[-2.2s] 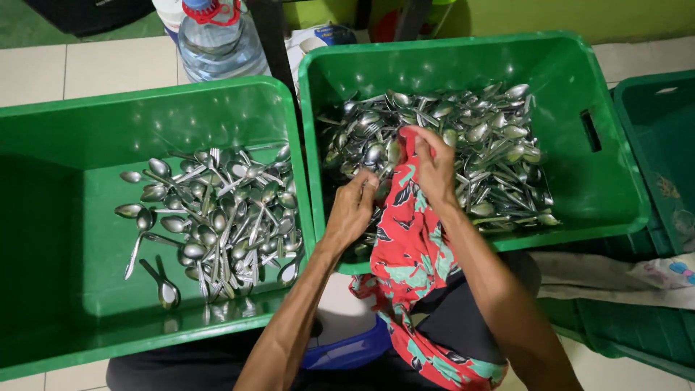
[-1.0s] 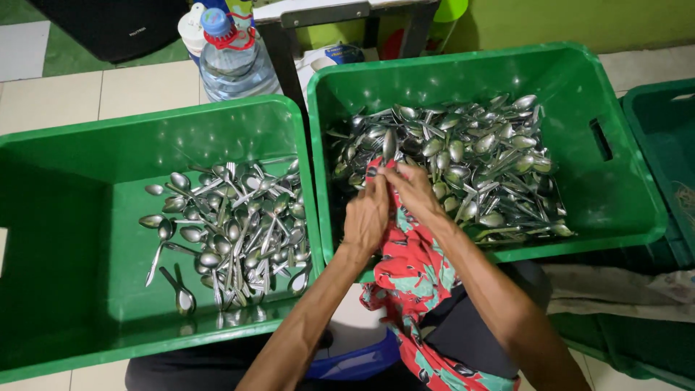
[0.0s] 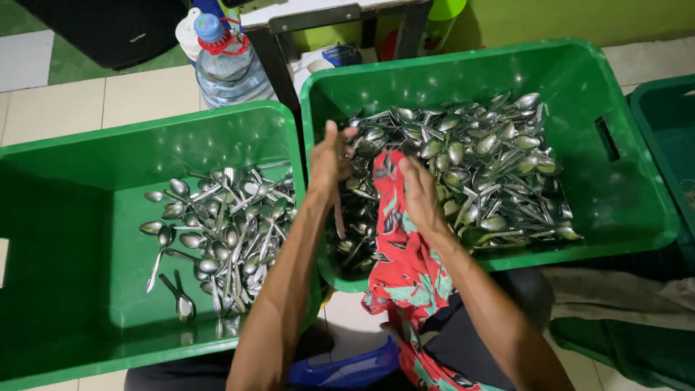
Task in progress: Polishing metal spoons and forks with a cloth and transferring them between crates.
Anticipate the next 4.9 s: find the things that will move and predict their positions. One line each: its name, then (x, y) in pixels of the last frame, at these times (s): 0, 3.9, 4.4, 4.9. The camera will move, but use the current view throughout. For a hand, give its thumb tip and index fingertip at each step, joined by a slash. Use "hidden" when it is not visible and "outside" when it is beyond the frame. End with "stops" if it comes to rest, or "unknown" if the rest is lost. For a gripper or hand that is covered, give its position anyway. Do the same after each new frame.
red floral cloth: (406, 255) (476, 271) (473, 269) (470, 268)
left hand: (331, 125)/(355, 134) (451, 237)/(446, 241) (388, 200)/(389, 187) (403, 208)/(408, 203)

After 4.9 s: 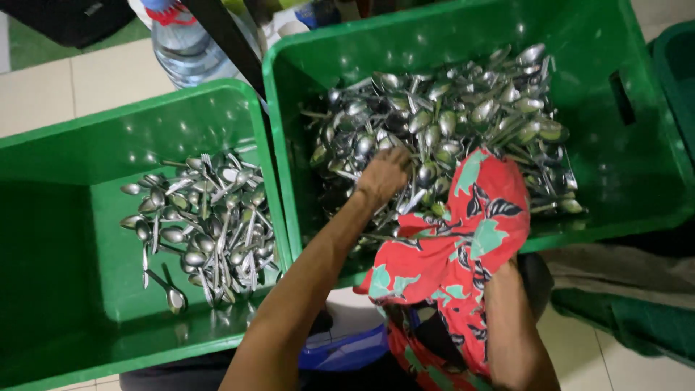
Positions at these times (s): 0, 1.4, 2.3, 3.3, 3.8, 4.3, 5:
red floral cloth: (458, 248) (426, 259) (426, 234) (420, 233) (412, 221) (421, 220) (409, 222)
second bunch of metal spoons: hidden hidden (359, 150) (359, 136) (380, 134) (400, 100) (383, 106)
left hand: (400, 177)/(405, 171) (333, 174)/(345, 185) (340, 178)/(349, 186) (337, 178)/(345, 181) (368, 170)/(373, 177) (376, 168)/(359, 170) (381, 189)/(372, 172)
right hand: outside/(671, 254) (367, 153)/(357, 141) (421, 126)/(414, 119) (415, 114)/(415, 99) (413, 111)/(377, 112) (411, 131)/(411, 125) (400, 134)/(395, 137)

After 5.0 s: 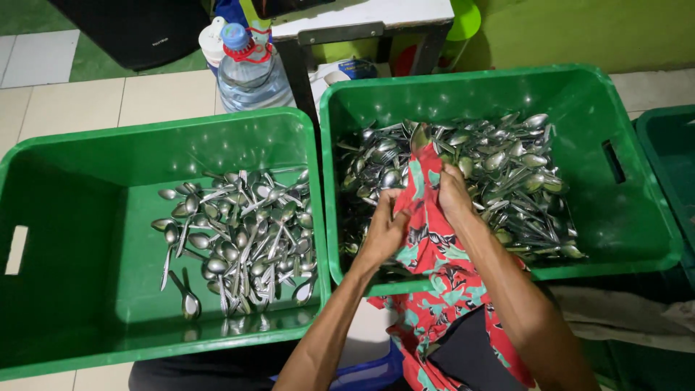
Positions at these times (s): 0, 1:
red floral cloth: (434, 248) (442, 275)
left hand: (415, 213)/(408, 199) (362, 137)/(367, 150)
right hand: (426, 171)/(421, 173) (389, 207)/(386, 207)

